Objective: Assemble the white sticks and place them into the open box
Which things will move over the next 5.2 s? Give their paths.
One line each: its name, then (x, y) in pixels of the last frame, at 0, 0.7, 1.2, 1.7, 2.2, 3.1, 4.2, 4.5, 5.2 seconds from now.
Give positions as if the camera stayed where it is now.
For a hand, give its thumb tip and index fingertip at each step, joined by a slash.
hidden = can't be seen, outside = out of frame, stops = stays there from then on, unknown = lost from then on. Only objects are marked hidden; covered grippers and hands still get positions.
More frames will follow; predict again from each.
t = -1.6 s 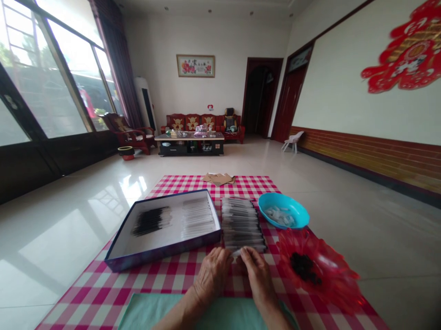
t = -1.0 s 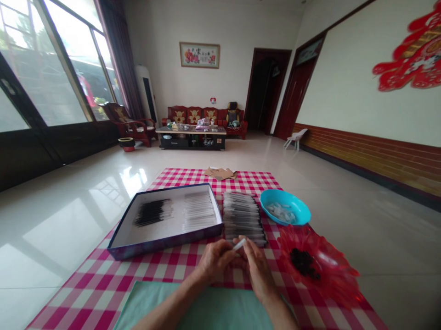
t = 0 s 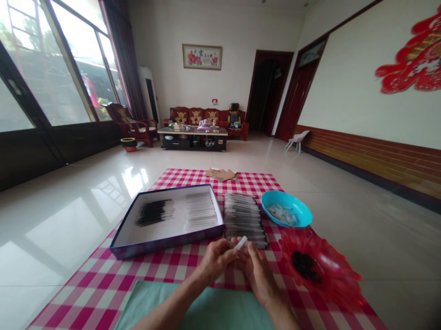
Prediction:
translucent white pen barrel: (236, 248) (233, 262) (235, 251) (233, 259) (223, 257) (225, 250) (203, 213) hidden hidden
small white pen end cap: (244, 239) (244, 243) (245, 245) (254, 243) (254, 240) hidden hidden hidden hidden
left hand: (238, 252)/(234, 257) (239, 258)/(234, 265) (236, 254)/(236, 260) (236, 255)/(231, 266) (230, 246)/(228, 252) (228, 246)/(233, 244) (204, 218)/(207, 215) unknown

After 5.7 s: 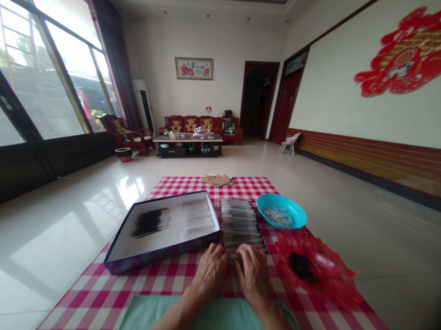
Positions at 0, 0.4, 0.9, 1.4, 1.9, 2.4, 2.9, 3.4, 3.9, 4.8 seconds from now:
translucent white pen barrel: (234, 255) (237, 249) (213, 264) (215, 266) (211, 263) stops
small black pen tip: hidden (261, 246) (236, 261) (235, 259) (235, 257) (234, 256) (235, 255) (235, 253) (235, 251) (265, 241)
right hand: (238, 258)/(237, 251) (253, 250)/(252, 242) (238, 254)/(235, 259) (239, 255)/(236, 254) (236, 255)/(234, 254) (237, 257)/(233, 252) (238, 256)/(234, 250) (238, 255)/(234, 248) (238, 254)/(237, 244) (266, 248)/(263, 241)

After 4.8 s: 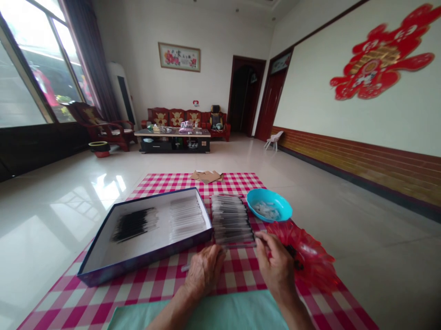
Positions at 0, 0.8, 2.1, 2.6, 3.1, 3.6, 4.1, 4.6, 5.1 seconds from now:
translucent white pen barrel: (203, 261) (206, 261) (193, 261) (187, 264) (118, 237) (173, 240) (220, 247) (224, 257) (227, 255)
thin black pen refill: hidden (228, 253) (235, 246) (227, 248) (138, 236) (130, 242) stops
left hand: (221, 255)/(221, 258) (224, 258)/(228, 258) (215, 252)/(221, 246) (217, 252)/(216, 259) (138, 232)/(140, 236) (188, 234)/(196, 230) (207, 233)/(204, 234) (214, 261)/(216, 263) (221, 260)/(228, 261)
right hand: (258, 243)/(254, 236) (233, 256)/(227, 255) (253, 247)/(249, 242) (234, 255)/(238, 237) (231, 257)/(227, 248) (232, 257)/(227, 247) (237, 250)/(229, 249) (233, 250)/(233, 259) (235, 246)/(233, 252)

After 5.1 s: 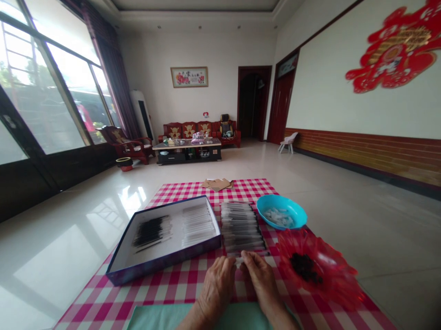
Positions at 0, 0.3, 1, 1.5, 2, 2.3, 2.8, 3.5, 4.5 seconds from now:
translucent white pen barrel: (236, 262) (237, 263) (231, 263) (231, 274) (235, 270) (227, 287) (238, 267) (225, 273) (226, 270)
small white pen end cap: (243, 260) (241, 260) (237, 258) (241, 260) (241, 265) (242, 264) (246, 256) (249, 248) hidden
left hand: (230, 267)/(237, 268) (237, 268)/(237, 272) (234, 266)/(236, 271) (236, 266)/(233, 274) (240, 268)/(238, 272) (235, 271)/(234, 280) (241, 267)/(239, 274) (229, 258)/(229, 266) (230, 260)/(232, 262)
right hand: (243, 253)/(243, 260) (245, 253)/(243, 261) (241, 256)/(239, 259) (245, 256)/(237, 256) (243, 257)/(238, 257) (243, 261)/(236, 261) (242, 257)/(237, 256) (246, 250)/(242, 245) (245, 239)/(241, 238)

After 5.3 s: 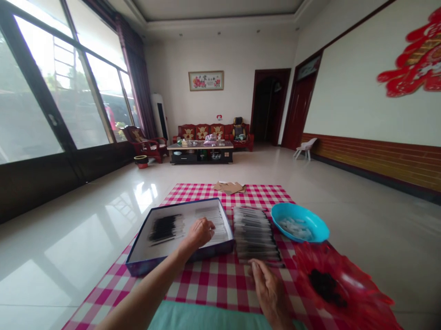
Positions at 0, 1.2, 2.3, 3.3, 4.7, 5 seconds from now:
translucent white pen barrel: (260, 264) (249, 261) (250, 258) (228, 274) (225, 273) (224, 274)
small black pen tip: hidden hidden (276, 256) (251, 265) (247, 264) (247, 263)
left hand: (212, 230)/(216, 229) (243, 266)/(247, 268) (235, 264)/(240, 260) (242, 269)/(245, 274) stops
right hand: (255, 263)/(248, 262) (262, 268)/(256, 265) (268, 258)/(263, 255) (254, 264)/(250, 261) stops

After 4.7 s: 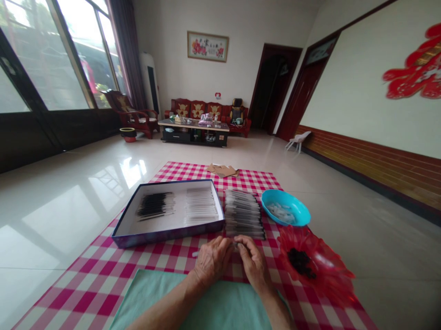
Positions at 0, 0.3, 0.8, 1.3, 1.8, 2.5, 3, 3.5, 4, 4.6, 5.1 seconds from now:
translucent white pen barrel: (214, 249) (213, 250) (213, 248) (211, 249) (210, 247) (214, 229) (219, 236) (216, 245) (205, 248) (205, 248) (148, 207)
small black pen tip: (235, 242) (235, 242) (234, 240) (247, 239) (261, 237) hidden hidden hidden hidden hidden hidden
thin black pen refill: hidden hidden hidden hidden hidden hidden hidden (237, 245) (277, 237) (246, 242) (173, 207)
left hand: (231, 246)/(230, 249) (230, 247)/(229, 250) (230, 246)/(229, 249) (225, 240)/(226, 241) (227, 242)/(228, 242) (221, 232)/(223, 229) (224, 236)/(228, 232) (234, 248)/(238, 243) (228, 243)/(234, 240) (230, 247)/(228, 253) (177, 206)/(174, 209)
right hand: (241, 244)/(236, 239) (241, 242)/(237, 241) (239, 245)/(237, 235) (234, 261)/(225, 253) (264, 242)/(261, 237) (245, 246)/(240, 236) (245, 247)/(241, 237) (241, 247)/(239, 246) (298, 240)/(292, 238) (259, 242)/(253, 240) (246, 241)/(242, 239)

